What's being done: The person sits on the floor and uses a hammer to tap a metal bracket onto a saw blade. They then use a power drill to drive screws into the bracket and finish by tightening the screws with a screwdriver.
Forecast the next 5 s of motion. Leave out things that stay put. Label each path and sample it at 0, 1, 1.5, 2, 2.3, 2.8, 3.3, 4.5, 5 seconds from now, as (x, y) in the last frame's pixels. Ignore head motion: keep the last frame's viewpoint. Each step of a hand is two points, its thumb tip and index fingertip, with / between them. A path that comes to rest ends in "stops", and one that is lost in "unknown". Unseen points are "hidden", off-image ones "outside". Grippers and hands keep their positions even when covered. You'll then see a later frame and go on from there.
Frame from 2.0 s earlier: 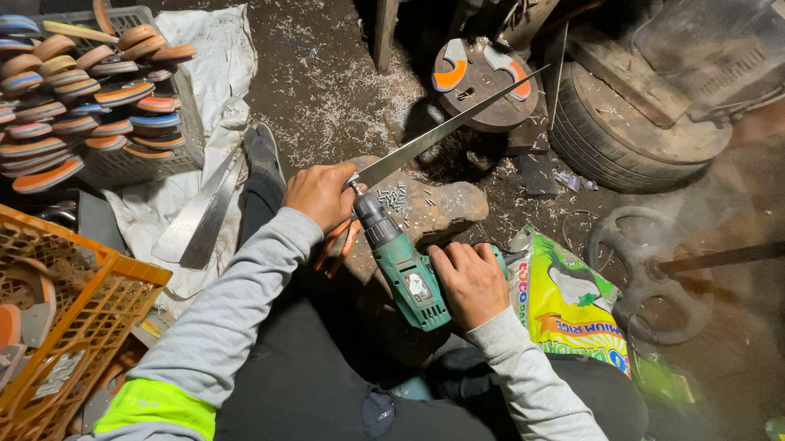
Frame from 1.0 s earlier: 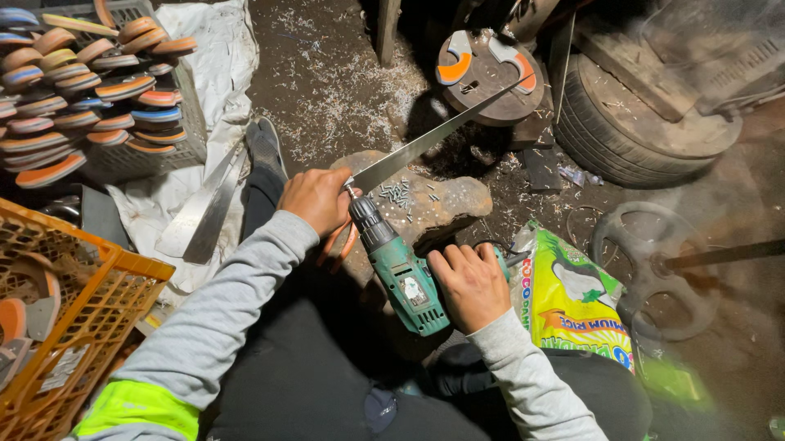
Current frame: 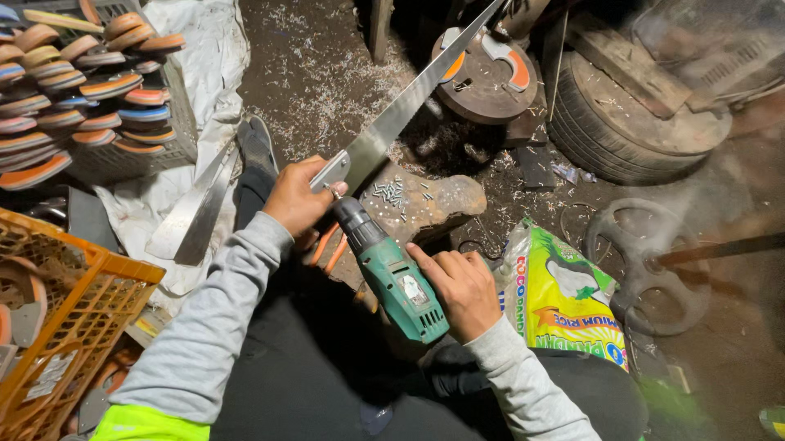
hand saw with orange and grey handle: (392, 120) (402, 134) (354, 120) (324, 155) (335, 162) (333, 152) (353, 164) (427, 118) (430, 154)
green power drill: (396, 281) (392, 282) (438, 243) (455, 186) (459, 184) (468, 195) stops
screwdriver with red and black handle: hidden hidden hidden hidden hidden hidden hidden (470, 309) (425, 314)
left hand: (344, 186)/(337, 175) (345, 196)/(336, 183) (326, 185)/(318, 173) (295, 228)/(295, 237) (307, 243)/(311, 245) (306, 238)/(311, 238) (306, 272)/(313, 270) (379, 203)/(375, 187) (388, 239)/(380, 226)
right hand: (428, 278)/(409, 240) (430, 279)/(405, 239) (460, 253)/(456, 225) (467, 221)/(479, 188) (467, 221)/(478, 181) (481, 306)/(478, 312) (439, 282)/(442, 287) (471, 352)/(473, 337) (451, 355)/(446, 328)

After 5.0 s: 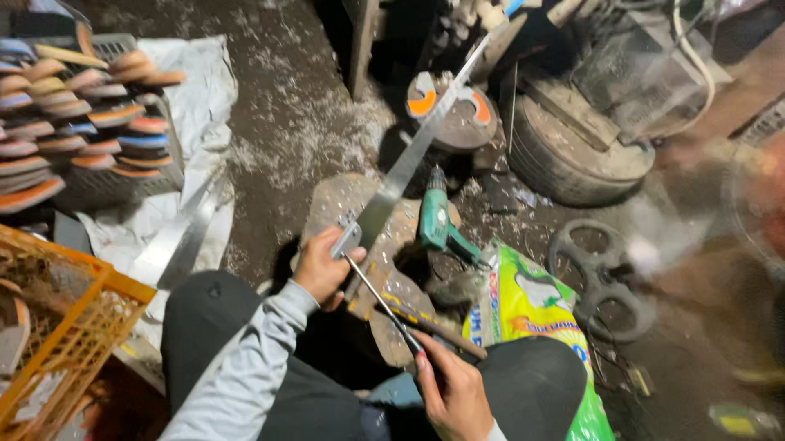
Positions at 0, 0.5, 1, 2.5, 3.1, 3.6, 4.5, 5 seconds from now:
hand saw with orange and grey handle: (399, 178) (396, 175) (397, 167) (384, 170) (378, 169) (392, 172) (391, 183) (391, 192)
screwdriver with red and black handle: (396, 321) (400, 310) (406, 313) (401, 303) (396, 311) (401, 315) (402, 313) (406, 309)
left hand: (361, 255)/(353, 244) (356, 254)/(352, 240) (349, 249)/(345, 238) (344, 249)/(339, 235) (340, 248)/(335, 227) (341, 249)/(318, 247) stops
right hand: (421, 358)/(416, 333) (430, 352)/(436, 318) (444, 353)/(454, 333) (458, 349)/(466, 328) (457, 344)/(441, 327) (452, 353)/(449, 337) (440, 359)/(449, 325) (451, 348)/(461, 322)

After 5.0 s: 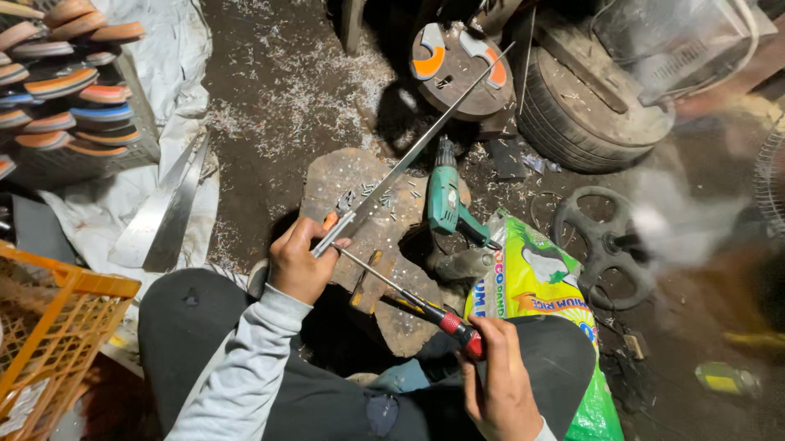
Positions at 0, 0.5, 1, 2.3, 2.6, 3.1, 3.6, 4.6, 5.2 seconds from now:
hand saw with orange and grey handle: (399, 168) (403, 169) (400, 196) (415, 187) (412, 193) (412, 195) (405, 206) (376, 162) (390, 169)
screwdriver with red and black handle: (417, 301) (419, 297) (420, 314) (412, 326) (414, 327) (416, 331) (419, 332) (410, 318) (415, 316)
left hand: (345, 236)/(321, 236) (343, 238)/(324, 238) (348, 250)/(330, 240) (344, 255)/(339, 231) (347, 257)/(344, 221) (348, 262)/(342, 237) (350, 260)/(344, 227) (348, 253)/(330, 247) (350, 256)/(338, 223)
right hand: (467, 346)/(477, 315) (471, 352)/(484, 312) (480, 358)/(462, 333) (448, 367)/(448, 351) (446, 360)/(447, 342) (449, 360)/(449, 340) (463, 334)/(440, 338) (434, 356)/(430, 324) (451, 334)/(443, 321)

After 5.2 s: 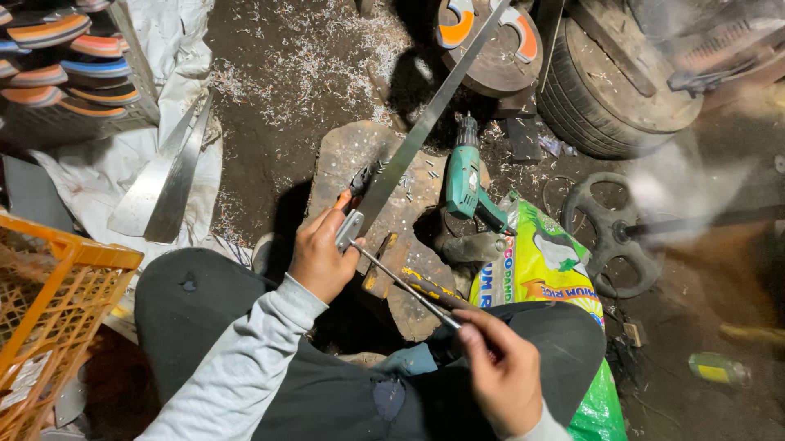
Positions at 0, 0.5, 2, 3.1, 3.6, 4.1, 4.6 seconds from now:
hand saw with orange and grey handle: (410, 147) (421, 149) (415, 145) (421, 143) (431, 142) stops
right hand: (464, 324)/(455, 311) (463, 344)/(458, 360) (502, 358)/(507, 327) (471, 364)/(463, 350) (473, 363)/(455, 356) (468, 372)/(480, 343) (486, 377)/(505, 347)

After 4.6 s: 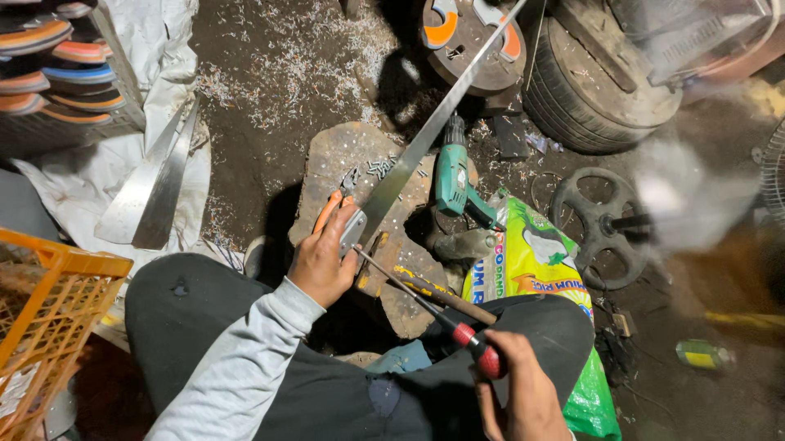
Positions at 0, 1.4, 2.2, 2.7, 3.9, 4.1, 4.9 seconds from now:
hand saw with orange and grey handle: (420, 147) (424, 179) (445, 176) (457, 183) (397, 145) (405, 146) (403, 167)
screwdriver with red and black handle: (432, 310) (414, 323) (420, 327) (430, 338) (407, 317) stops
left hand: (349, 252)/(352, 205) (350, 264)/(353, 244) (349, 268)/(354, 250) (357, 279)/(361, 257) (347, 236)/(345, 213) (351, 237)/(351, 216) (348, 244)/(349, 229)
right hand: (479, 372)/(496, 342) (449, 362)/(448, 343) (464, 342)/(447, 348) (456, 360)/(453, 343) (439, 354)/(432, 332) (442, 354)/(435, 332) (452, 363)/(426, 330)

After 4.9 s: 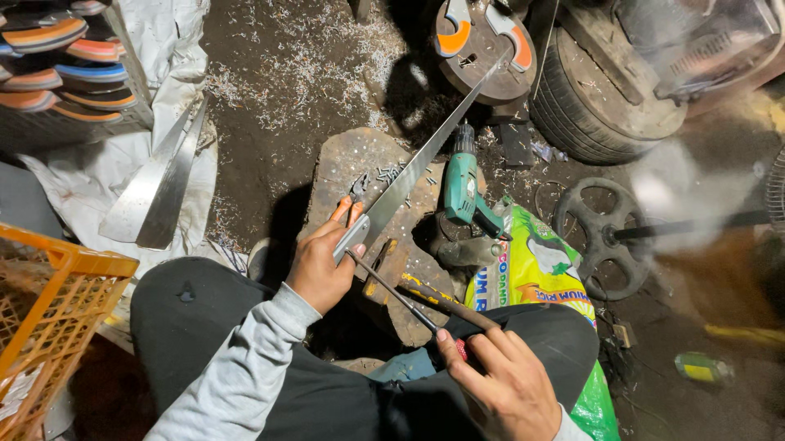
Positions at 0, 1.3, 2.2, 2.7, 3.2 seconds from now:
hand saw with orange and grey handle: (415, 168) (404, 156) (406, 154) (422, 158) (427, 151)
screwdriver with red and black handle: (418, 315) (441, 329) (417, 312) stops
left hand: (356, 244)/(358, 229) (357, 235)/(349, 231) (365, 230)/(345, 239) (364, 241)/(353, 238) (349, 239)/(342, 215)
right hand: (461, 369)/(435, 335) (478, 370)/(466, 346) (452, 352)/(448, 326) (466, 374)/(450, 326) (463, 358)/(448, 341)

